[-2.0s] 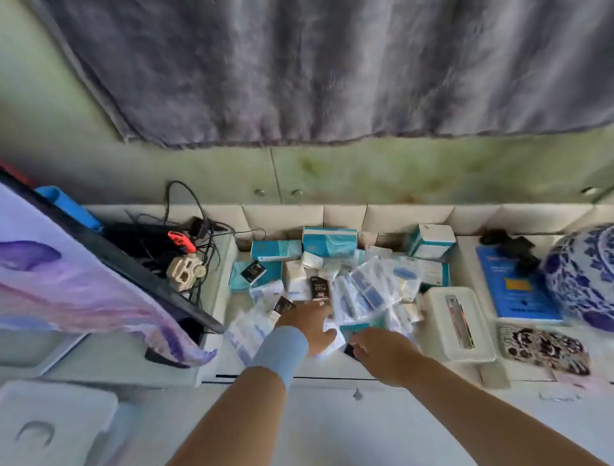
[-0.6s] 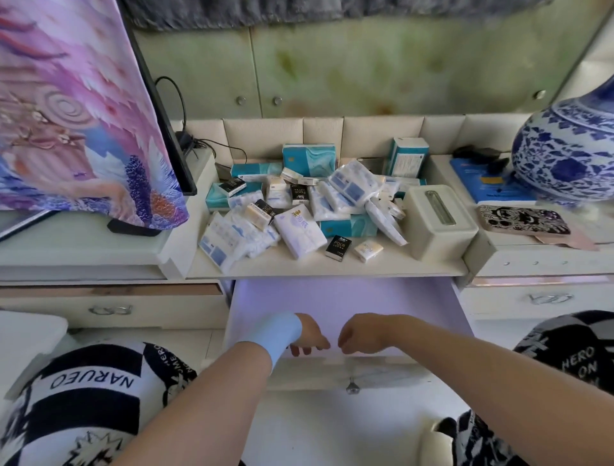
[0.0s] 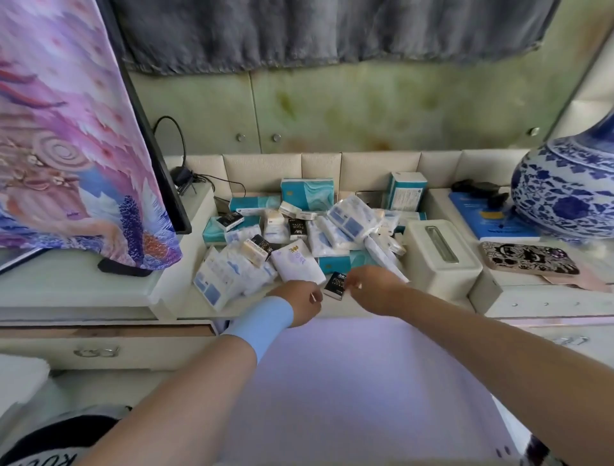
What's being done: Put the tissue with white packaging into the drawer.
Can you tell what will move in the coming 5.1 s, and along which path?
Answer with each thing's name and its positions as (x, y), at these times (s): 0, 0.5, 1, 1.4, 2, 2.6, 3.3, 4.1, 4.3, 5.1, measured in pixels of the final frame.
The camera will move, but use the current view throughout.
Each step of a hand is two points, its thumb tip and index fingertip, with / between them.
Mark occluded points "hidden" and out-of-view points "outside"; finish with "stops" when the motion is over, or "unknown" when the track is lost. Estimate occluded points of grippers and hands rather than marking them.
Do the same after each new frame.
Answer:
white tissue pack with blue cloud logo: (352, 217) (348, 217) (326, 212) (299, 233) (283, 255) (287, 365) (251, 341) (242, 325) stops
white tissue pack with blue cloud logo: (333, 233) (333, 233) (333, 233) (331, 236) (313, 241) hidden hidden hidden hidden hidden
white tissue pack with blue cloud logo: (384, 257) (384, 257) (384, 257) (384, 257) (384, 257) (384, 257) (384, 257) (384, 257) (383, 279) (357, 245)
left hand: (319, 301)/(322, 299) (329, 239)/(327, 226) (322, 215)/(323, 220) (287, 230)/(284, 230) (275, 237)/(281, 252) (267, 346)/(256, 357) (250, 374)/(263, 342) (287, 327)/(277, 330) (317, 295)/(317, 295) (348, 248)/(348, 237)
right hand: (353, 284)/(344, 285) (353, 225)/(364, 202) (343, 204)/(340, 200) (337, 251)/(335, 231) (306, 284)/(287, 257) (298, 361)/(300, 358) (273, 351)/(277, 340) (310, 305)/(300, 312) (351, 286)/(348, 267) (375, 241)/(364, 229)

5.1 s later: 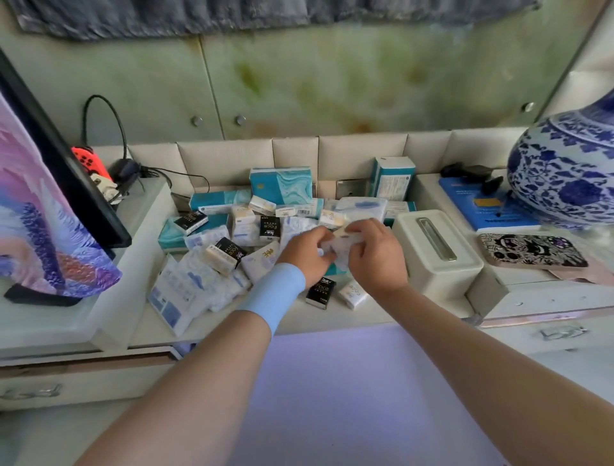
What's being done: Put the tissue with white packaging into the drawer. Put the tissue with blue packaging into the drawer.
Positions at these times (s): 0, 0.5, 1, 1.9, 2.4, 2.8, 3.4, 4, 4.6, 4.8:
white tissue pack with blue cloud logo: (342, 245) (260, 256) (251, 271) (239, 375) (233, 372) (228, 371) (223, 368) stops
white tissue pack with blue cloud logo: (297, 230) (297, 239) (254, 263) hidden hidden hidden hidden hidden hidden hidden
teal-blue tissue pack: (336, 268) (336, 268) (336, 268) (336, 268) (336, 268) (336, 268) (336, 268) (326, 249) (289, 282) (290, 366)
left hand: (331, 251)/(331, 238) (232, 239)/(215, 228) (227, 259)/(238, 260) (232, 391)/(232, 359) (222, 396)/(233, 353) (227, 378)/(227, 356) (291, 264)/(297, 249) (322, 262)/(316, 225) (283, 246)/(271, 228) (254, 316)/(247, 321)
right hand: (363, 243)/(350, 229) (312, 264)/(300, 236) (281, 286)/(260, 275) (241, 381)/(239, 375) (242, 368)/(243, 358) (255, 365)/(251, 347) (331, 257)/(316, 241) (336, 272)/(323, 226) (274, 311)/(277, 253) (269, 386)/(277, 375)

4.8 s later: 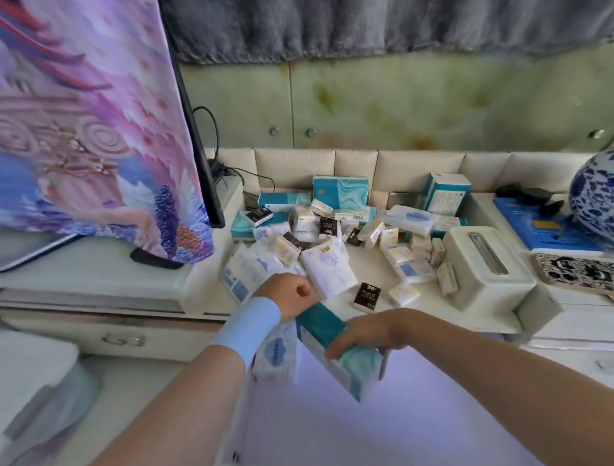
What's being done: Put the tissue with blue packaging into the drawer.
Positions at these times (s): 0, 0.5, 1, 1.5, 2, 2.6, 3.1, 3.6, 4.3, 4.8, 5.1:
white tissue pack with blue cloud logo: (410, 220) (410, 220) (410, 220) (412, 218) (405, 218) (380, 264) stops
teal-blue tissue pack: (339, 350) (314, 358) (310, 361) (312, 356) stops
teal-blue tissue pack: (448, 224) (448, 224) (448, 224) (448, 224) (448, 224) (446, 221) (397, 197) (331, 185) (312, 201) (323, 354) (298, 457)
teal-blue tissue pack: (340, 192) (340, 192) (340, 192) (340, 192) (340, 192) (340, 192) (340, 192) (349, 190) (340, 184) (344, 288) (325, 364)
left hand: (316, 298)/(309, 302) (296, 365)/(297, 340) (310, 336)/(313, 335) (390, 235)/(391, 227) (398, 234)/(400, 214) (382, 247)/(386, 238) (400, 219)/(387, 174) (326, 184)/(314, 164) (305, 208)/(299, 181) (285, 342)/(293, 303) (259, 435)/(287, 398)
right hand: (327, 357)/(330, 352) (315, 365)/(327, 347) (335, 344)/(331, 342) (431, 236)/(425, 224) (402, 230)/(407, 213) (404, 237)/(404, 208) (389, 203)/(396, 164) (355, 196)/(352, 171) (350, 198)/(360, 180) (353, 296)/(358, 274) (334, 383)/(328, 339)

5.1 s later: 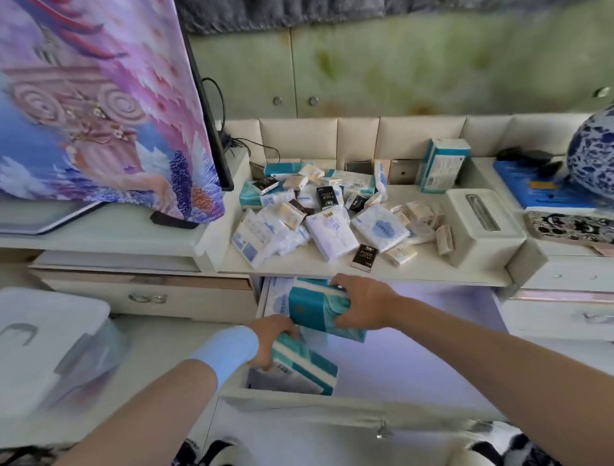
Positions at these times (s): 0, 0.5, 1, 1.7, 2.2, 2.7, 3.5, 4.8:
teal-blue tissue pack: (300, 365) (311, 381) (292, 366) stops
teal-blue tissue pack: (326, 309) (324, 330) (303, 347) (290, 350) (291, 348) (291, 346) hidden hidden
teal-blue tissue pack: (350, 181) (350, 181) (350, 181) (350, 181) (350, 181) (350, 181) (350, 181) (315, 157)
left hand: (269, 366)/(294, 338) (279, 386)/(292, 362) (289, 357)/(298, 334) (288, 359)/(293, 329) (288, 346)/(296, 332) (282, 347)/(292, 330) (318, 180)/(320, 168) (313, 164)/(310, 139)
right hand: (333, 321)/(329, 287) (331, 341)/(326, 309) (315, 358)/(311, 329) (326, 364)/(328, 366) (332, 327)/(298, 306) (334, 317)/(305, 297) (375, 187)/(373, 173) (354, 177)/(351, 153)

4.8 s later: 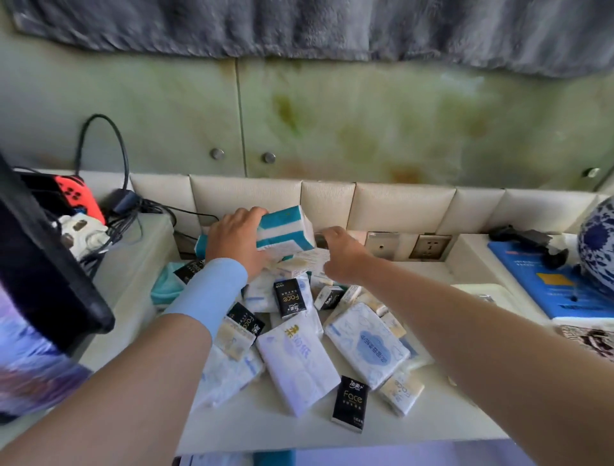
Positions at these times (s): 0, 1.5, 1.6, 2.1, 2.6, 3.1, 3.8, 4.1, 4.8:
teal-blue tissue pack: (272, 233) (254, 458) outside outside outside outside outside outside outside
left hand: (269, 250)/(264, 214) outside outside outside outside outside outside/(326, 464) outside outside
right hand: (327, 266)/(321, 229) outside outside outside outside/(372, 464) outside outside/(457, 459) outside/(431, 458) outside

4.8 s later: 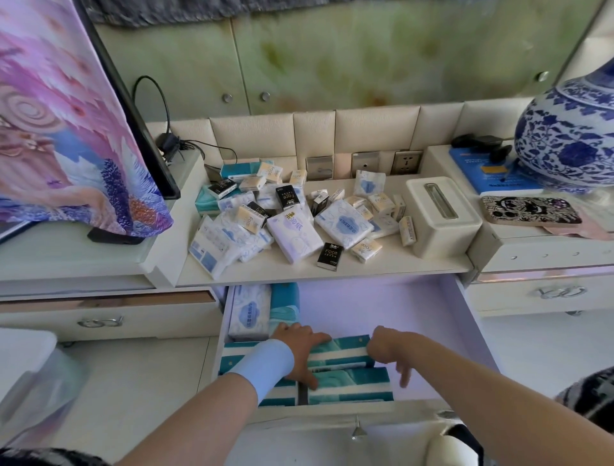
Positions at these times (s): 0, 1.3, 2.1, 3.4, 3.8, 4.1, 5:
teal-blue tissue pack: (211, 197) (211, 197) (223, 195) (223, 168) (220, 162) (234, 145) (283, 297)
teal-blue tissue pack: (243, 170) (243, 170) (244, 169) (244, 189) (242, 182) (270, 160) (346, 317)
small black pocket tissue pack: (223, 187) (217, 182) hidden hidden hidden hidden (225, 213)
left hand: (319, 384)/(329, 335) (223, 200)/(216, 190) (235, 187)/(227, 191) (223, 182)/(202, 158) (219, 181)/(198, 159) (234, 153)/(211, 149) (286, 296)/(275, 295)
right hand: (376, 357)/(371, 348) (252, 202)/(240, 192) (266, 173)/(267, 170) (249, 197)/(242, 170) (236, 194)/(241, 170) (264, 166)/(281, 150) (354, 323)/(359, 327)

